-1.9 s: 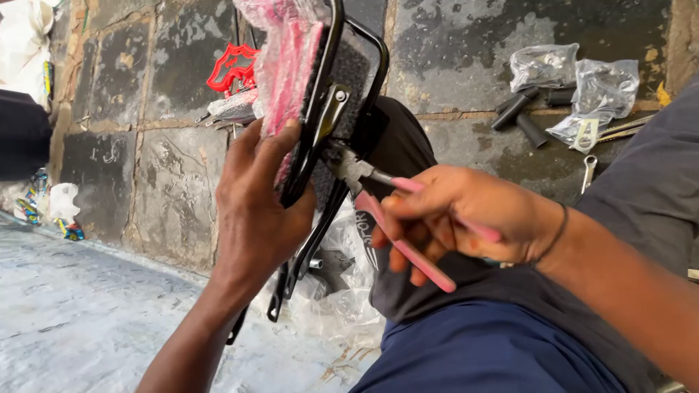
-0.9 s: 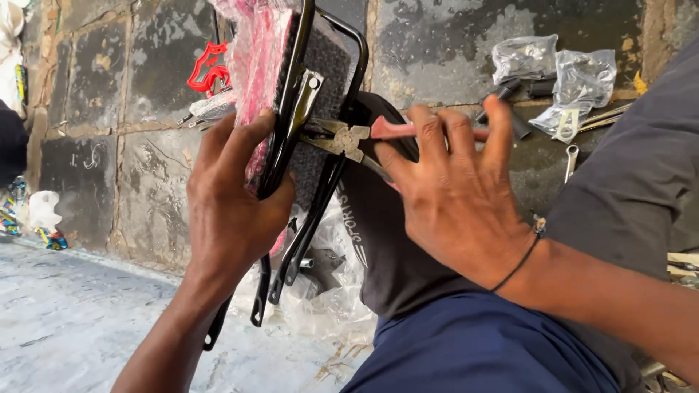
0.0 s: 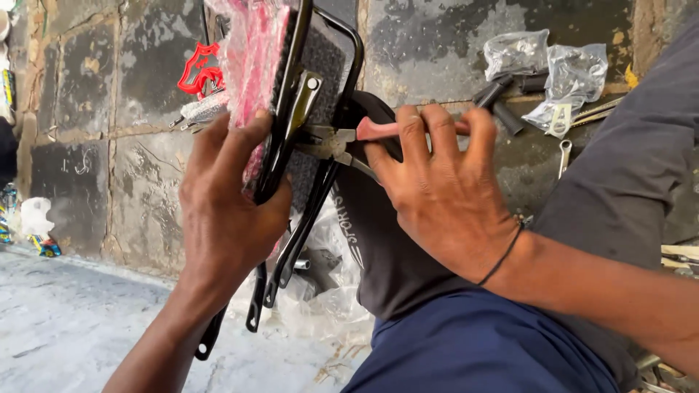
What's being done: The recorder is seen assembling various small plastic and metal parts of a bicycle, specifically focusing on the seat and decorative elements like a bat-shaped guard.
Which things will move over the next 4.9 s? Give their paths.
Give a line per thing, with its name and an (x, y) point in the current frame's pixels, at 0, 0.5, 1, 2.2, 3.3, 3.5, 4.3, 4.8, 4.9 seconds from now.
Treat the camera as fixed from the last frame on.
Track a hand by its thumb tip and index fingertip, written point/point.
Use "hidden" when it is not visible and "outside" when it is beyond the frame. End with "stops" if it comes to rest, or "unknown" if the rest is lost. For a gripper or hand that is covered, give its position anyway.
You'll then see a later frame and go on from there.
black bicycle carrier seat with bubble-wrapped pink cushions: (278, 109) (274, 107) (277, 107) (287, 111) (225, 151) stops
pink-handled pliers: (369, 145) (372, 158) (369, 160) (372, 188) (372, 175) (365, 194) (361, 202) stops
left hand: (280, 178)/(261, 116) (279, 172)/(260, 111) (280, 173)/(265, 110) (279, 178)/(270, 115) (246, 202)/(223, 139) stops
right hand: (404, 161)/(377, 128) (377, 218)/(373, 177) (411, 163)/(418, 151) (400, 214)/(393, 194) (371, 223)/(359, 180) (375, 209)/(364, 163) (366, 230)/(353, 204) (374, 208)/(370, 197) (358, 224)/(353, 217)

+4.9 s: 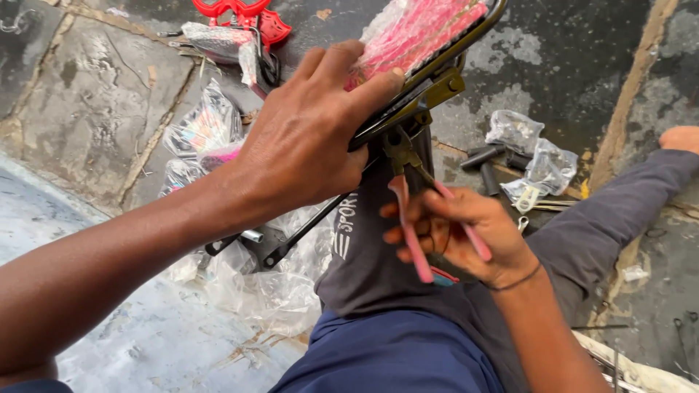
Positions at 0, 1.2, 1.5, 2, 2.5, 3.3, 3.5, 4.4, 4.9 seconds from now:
black bicycle carrier seat with bubble-wrapped pink cushions: (382, 87) (378, 85) (377, 83) (379, 87) (390, 87) (394, 86) (375, 78) (513, 112) (505, 134)
pink-handled pliers: (421, 192) (418, 191) (437, 177) (418, 197) (429, 179) (426, 181) (424, 190) (603, 151) (573, 171)
left hand: (359, 142)/(397, 76) (362, 142)/(389, 79) (355, 140)/(387, 75) (362, 143)/(386, 82) (362, 145)/(404, 80) (372, 141)/(404, 77) (338, 119)/(377, 14) (510, 146)/(459, 77) (492, 128)/(491, 114)
right hand: (411, 211)/(397, 205) (426, 210)/(426, 185) (420, 204)/(431, 167) (413, 210)/(418, 196) (415, 199)/(427, 166) (427, 207)/(434, 186) (420, 221)/(403, 216) (578, 157)/(566, 136) (552, 173)/(537, 159)

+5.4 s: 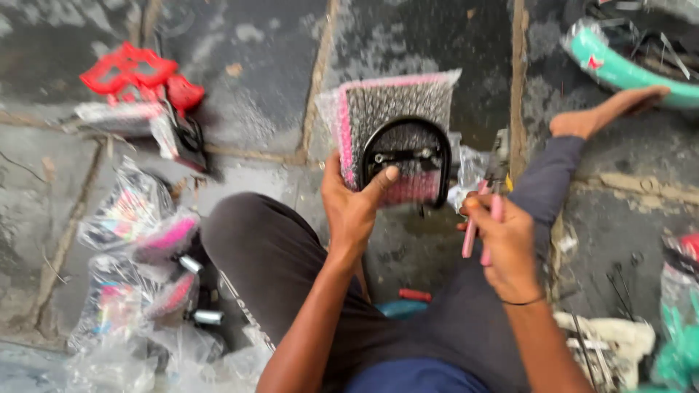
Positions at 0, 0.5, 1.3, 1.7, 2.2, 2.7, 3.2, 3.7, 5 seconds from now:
black bicycle carrier seat with bubble-wrapped pink cushions: (395, 144) (423, 167) (420, 191) (415, 198) (417, 201) stops
pink-handled pliers: (490, 196) (349, 265) (493, 266) (480, 269) (485, 272) (473, 284) (470, 292) (482, 277) (478, 277)
left hand: (394, 168)/(364, 146) (418, 198)/(388, 175) (439, 225)/(403, 216) (435, 232)/(401, 214) (435, 237)/(402, 220) (431, 238)/(401, 222) (430, 240)/(406, 225) stops
right hand: (470, 203)/(468, 200) (366, 346)/(346, 305) (484, 312)/(485, 272) (498, 302)/(486, 261) (485, 309)/(486, 272) (471, 315)/(479, 281) (471, 319)/(466, 319) (468, 318)/(472, 298) (473, 312)/(480, 281)

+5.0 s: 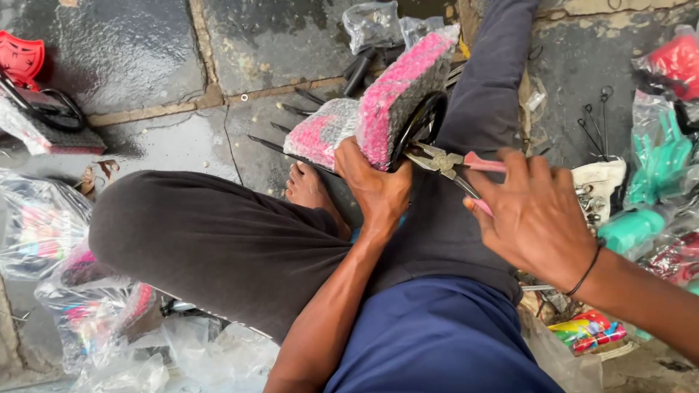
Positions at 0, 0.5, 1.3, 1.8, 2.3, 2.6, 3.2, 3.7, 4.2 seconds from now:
pink-handled pliers: (467, 172) (464, 182) (469, 170) (467, 177) (452, 207) (494, 167) (479, 181) (490, 152) (498, 152)
right hand: (471, 212)/(471, 176) (492, 224)/(489, 209) (484, 212)/(472, 166) (481, 223)/(469, 174) (462, 273)/(442, 235) (492, 213)/(486, 176) (496, 195)/(484, 163) (501, 189)/(489, 155) (509, 191)/(495, 153)

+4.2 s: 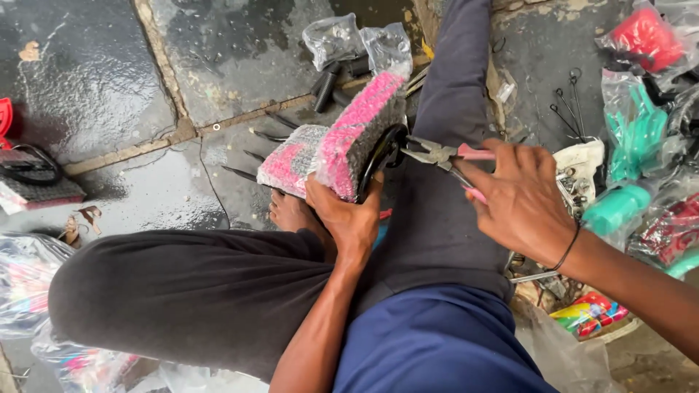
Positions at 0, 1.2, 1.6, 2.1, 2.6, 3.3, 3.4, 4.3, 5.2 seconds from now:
pink-handled pliers: (459, 163) (442, 189) (451, 166) (441, 174) (443, 186) (447, 171) (449, 185) (450, 182) (446, 156)
right hand: (474, 201)/(456, 164) (457, 207)/(448, 178) (467, 198)/(455, 163) (451, 207)/(452, 177) (448, 206)/(450, 174) (464, 193)/(463, 173) (453, 208)/(456, 207) (457, 197)/(448, 188) (476, 180)/(464, 154)

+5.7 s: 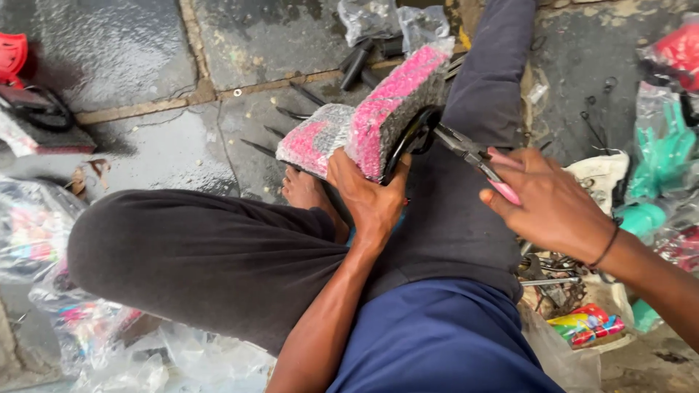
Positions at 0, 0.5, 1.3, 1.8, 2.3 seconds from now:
black bicycle carrier seat with bubble-wrapped pink cushions: (371, 122) (379, 127) (225, 41) (267, 38) (284, 20)
pink-handled pliers: (488, 164) (486, 162) (395, 163) (414, 164) (412, 150)
left hand: (404, 160)/(361, 157) (409, 162)/(366, 153) outside (292, 25)/(247, 4) (242, 72)/(228, 96)
right hand: (486, 205)/(480, 176) (495, 199)/(495, 171) (394, 172)/(400, 160) (381, 161)/(385, 156) (269, 78)/(239, 96)

